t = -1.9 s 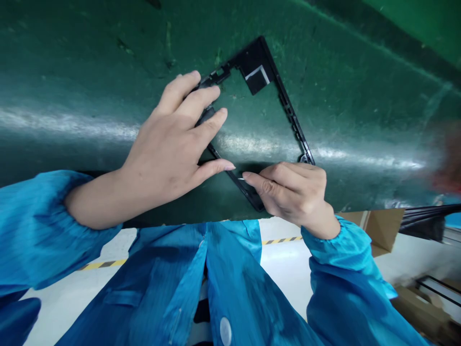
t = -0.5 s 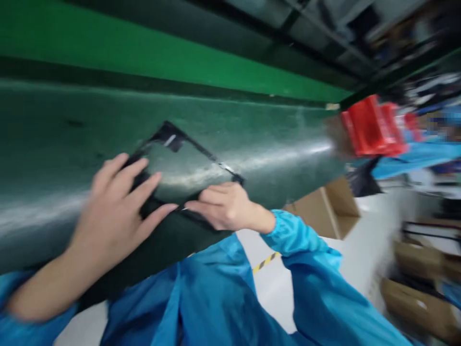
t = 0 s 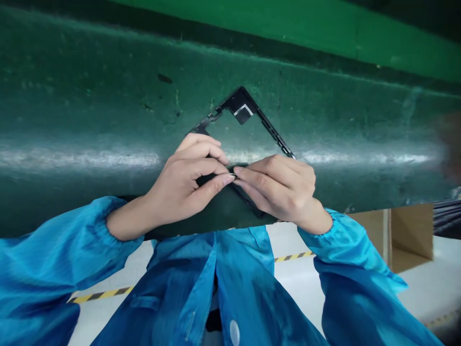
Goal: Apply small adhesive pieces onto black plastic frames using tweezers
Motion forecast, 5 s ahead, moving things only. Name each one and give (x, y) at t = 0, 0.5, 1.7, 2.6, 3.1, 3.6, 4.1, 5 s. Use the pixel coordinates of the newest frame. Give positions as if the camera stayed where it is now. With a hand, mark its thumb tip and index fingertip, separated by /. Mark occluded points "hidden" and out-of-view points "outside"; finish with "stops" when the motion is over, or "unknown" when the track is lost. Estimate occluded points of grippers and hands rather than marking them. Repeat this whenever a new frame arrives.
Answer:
black rectangular plastic frame: (246, 152) (246, 152) (239, 149) stops
tweezers with metal tips: (238, 177) (248, 192) (244, 190) stops
left hand: (230, 177)/(228, 180) (215, 178)/(201, 186) (225, 179)/(225, 184) (224, 176)/(222, 184) stops
right hand: (238, 183)/(236, 171) (253, 197)/(249, 188) (251, 193)/(244, 187) stops

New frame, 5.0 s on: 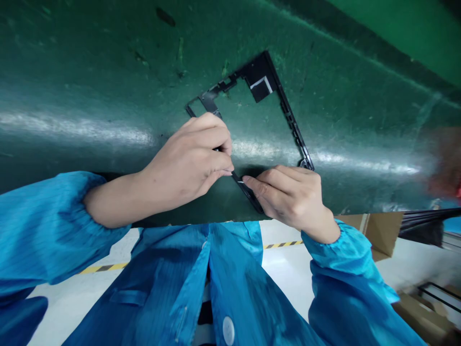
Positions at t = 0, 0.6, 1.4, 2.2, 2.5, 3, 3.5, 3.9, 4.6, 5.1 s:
tweezers with metal tips: (245, 184) (249, 177) (244, 183) (243, 173) (251, 180) (246, 180) (244, 181) (248, 182) (246, 181) (242, 182)
left hand: (233, 164)/(223, 175) (233, 164)/(224, 175) (234, 163)/(223, 174) (240, 165)/(232, 180) (227, 170)/(205, 184) (229, 166)/(219, 171) (229, 166)/(215, 174) stops
right hand: (253, 185)/(247, 180) (260, 181)/(251, 175) (252, 184)/(245, 179) (250, 179)/(245, 168) (259, 184)/(252, 175) (254, 184)/(246, 177) (256, 182)/(246, 176) (256, 185)/(249, 178) (255, 185)/(248, 178) (253, 184)/(243, 178)

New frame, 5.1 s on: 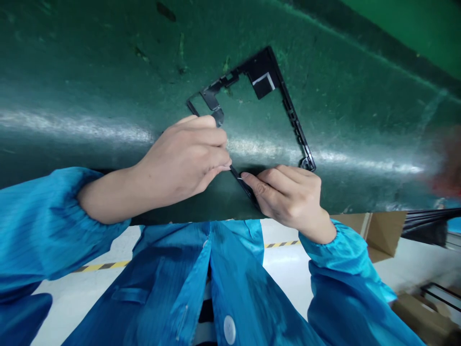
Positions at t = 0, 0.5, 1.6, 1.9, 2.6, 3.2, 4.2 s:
tweezers with metal tips: (243, 180) (247, 174) (244, 179) (244, 177) (246, 179) (244, 175) (250, 164)
right hand: (255, 182)/(244, 176) (261, 177)/(246, 170) (254, 182)/(244, 175) (257, 179)/(244, 173) (254, 182)/(246, 174) (255, 179)/(241, 172) (259, 169)/(247, 161)

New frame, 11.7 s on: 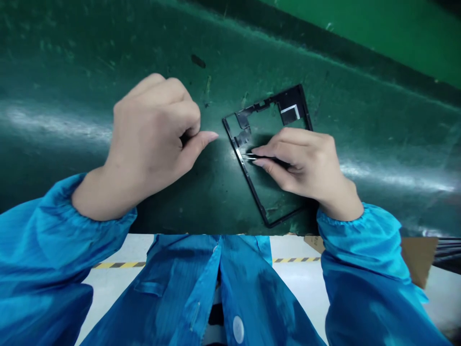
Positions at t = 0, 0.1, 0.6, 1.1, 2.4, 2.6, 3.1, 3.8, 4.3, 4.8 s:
black rectangular plastic frame: (277, 154) (277, 154) (273, 155) (274, 157) (275, 157) (275, 158) (275, 158) (275, 159) (275, 165) (277, 161)
tweezers with metal tips: (255, 158) (253, 159) (243, 154) (243, 151) (244, 152) (243, 156) (240, 153) (240, 145) (251, 120) (274, 63)
left hand: (217, 135)/(188, 137) (218, 140)/(207, 134) (234, 160)/(249, 141) (238, 165)/(243, 144) (239, 164)/(245, 123) (239, 163)/(246, 127) (240, 165)/(245, 132) (241, 167)/(245, 128) (237, 166)/(245, 103) (235, 169)/(243, 82)
right hand: (262, 162)/(253, 157) (258, 165)/(250, 160) (251, 160)/(244, 155) (255, 155)/(243, 150) (255, 155)/(244, 151) (254, 161)/(244, 157) (250, 159)/(239, 156) (252, 152)/(237, 146) (260, 127)/(245, 116) (275, 69)/(271, 56)

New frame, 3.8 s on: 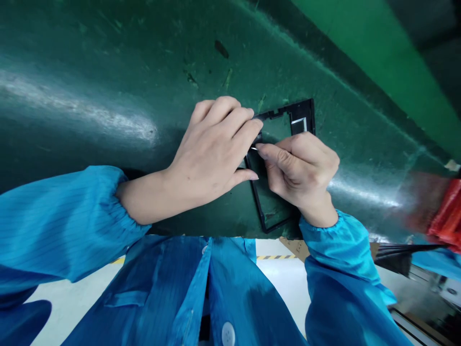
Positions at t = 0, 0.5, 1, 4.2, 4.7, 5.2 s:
black rectangular plastic frame: (280, 165) (279, 171) (281, 168) (287, 176) stops
tweezers with metal tips: (258, 150) (276, 128) (312, 77) hidden (270, 187) (272, 179)
left hand: (251, 170)/(264, 133) (247, 169)/(272, 110) (244, 172)/(279, 88) (252, 179)/(249, 179) (255, 180)/(281, 180) (249, 166)/(255, 172)
right hand: (268, 158)/(256, 151) (282, 135)/(273, 124) (313, 83)/(309, 68) unknown

